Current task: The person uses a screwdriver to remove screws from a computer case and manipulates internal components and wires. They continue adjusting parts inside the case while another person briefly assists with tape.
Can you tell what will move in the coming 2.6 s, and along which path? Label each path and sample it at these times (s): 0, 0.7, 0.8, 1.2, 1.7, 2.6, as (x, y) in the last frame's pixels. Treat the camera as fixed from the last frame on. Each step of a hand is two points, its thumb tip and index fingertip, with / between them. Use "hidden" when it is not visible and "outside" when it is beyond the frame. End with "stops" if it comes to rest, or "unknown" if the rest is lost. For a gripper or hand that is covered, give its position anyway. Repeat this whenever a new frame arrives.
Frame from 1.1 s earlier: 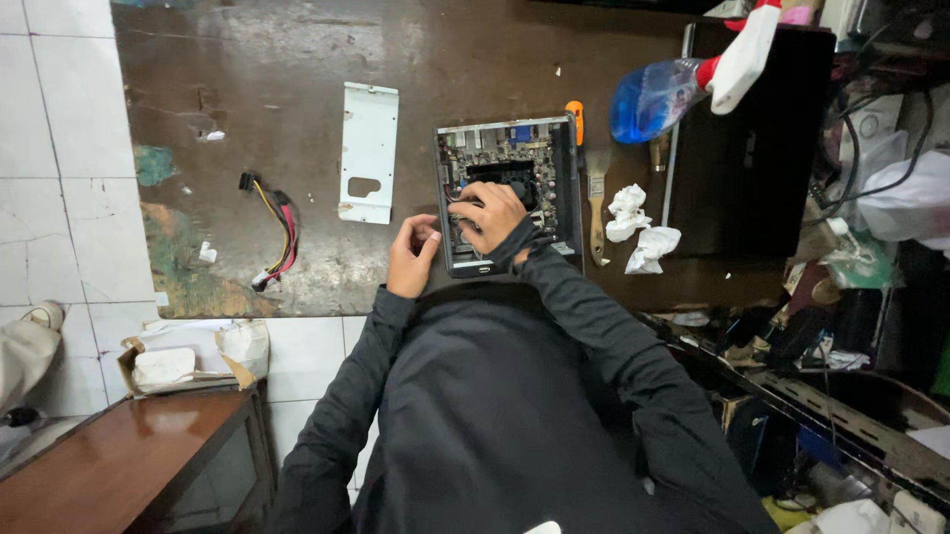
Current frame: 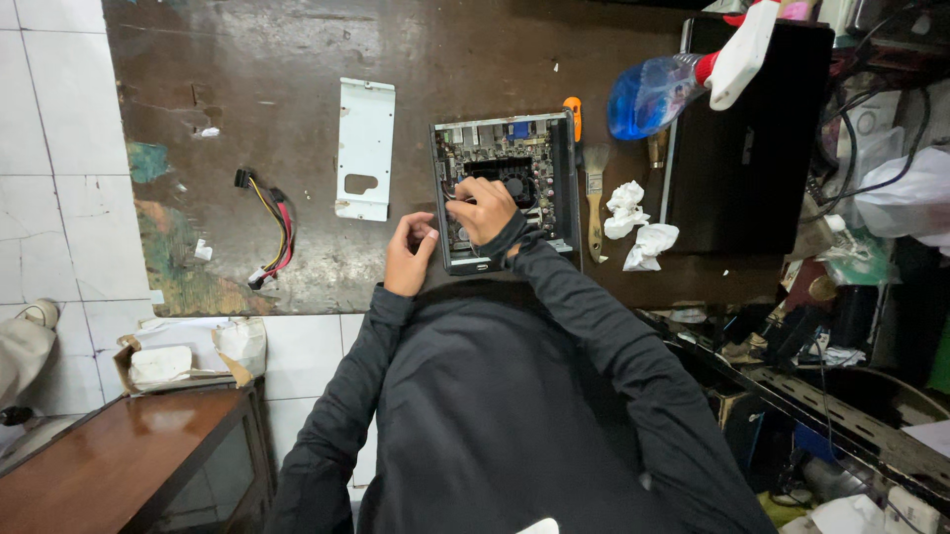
bundle of thin internal case wires: (456, 217) (468, 222) (466, 226) (464, 232) (468, 240) (470, 240)
left hand: (435, 232)/(430, 216) (443, 234)/(445, 222) (457, 233)/(456, 213) (461, 226)/(464, 219) (467, 240)/(474, 232) (466, 247)/(469, 235)
right hand: (449, 207)/(450, 211) (468, 209)/(464, 204) (470, 211)/(466, 206) (472, 227)/(471, 220) (473, 245)/(474, 229) (478, 246)/(479, 239)

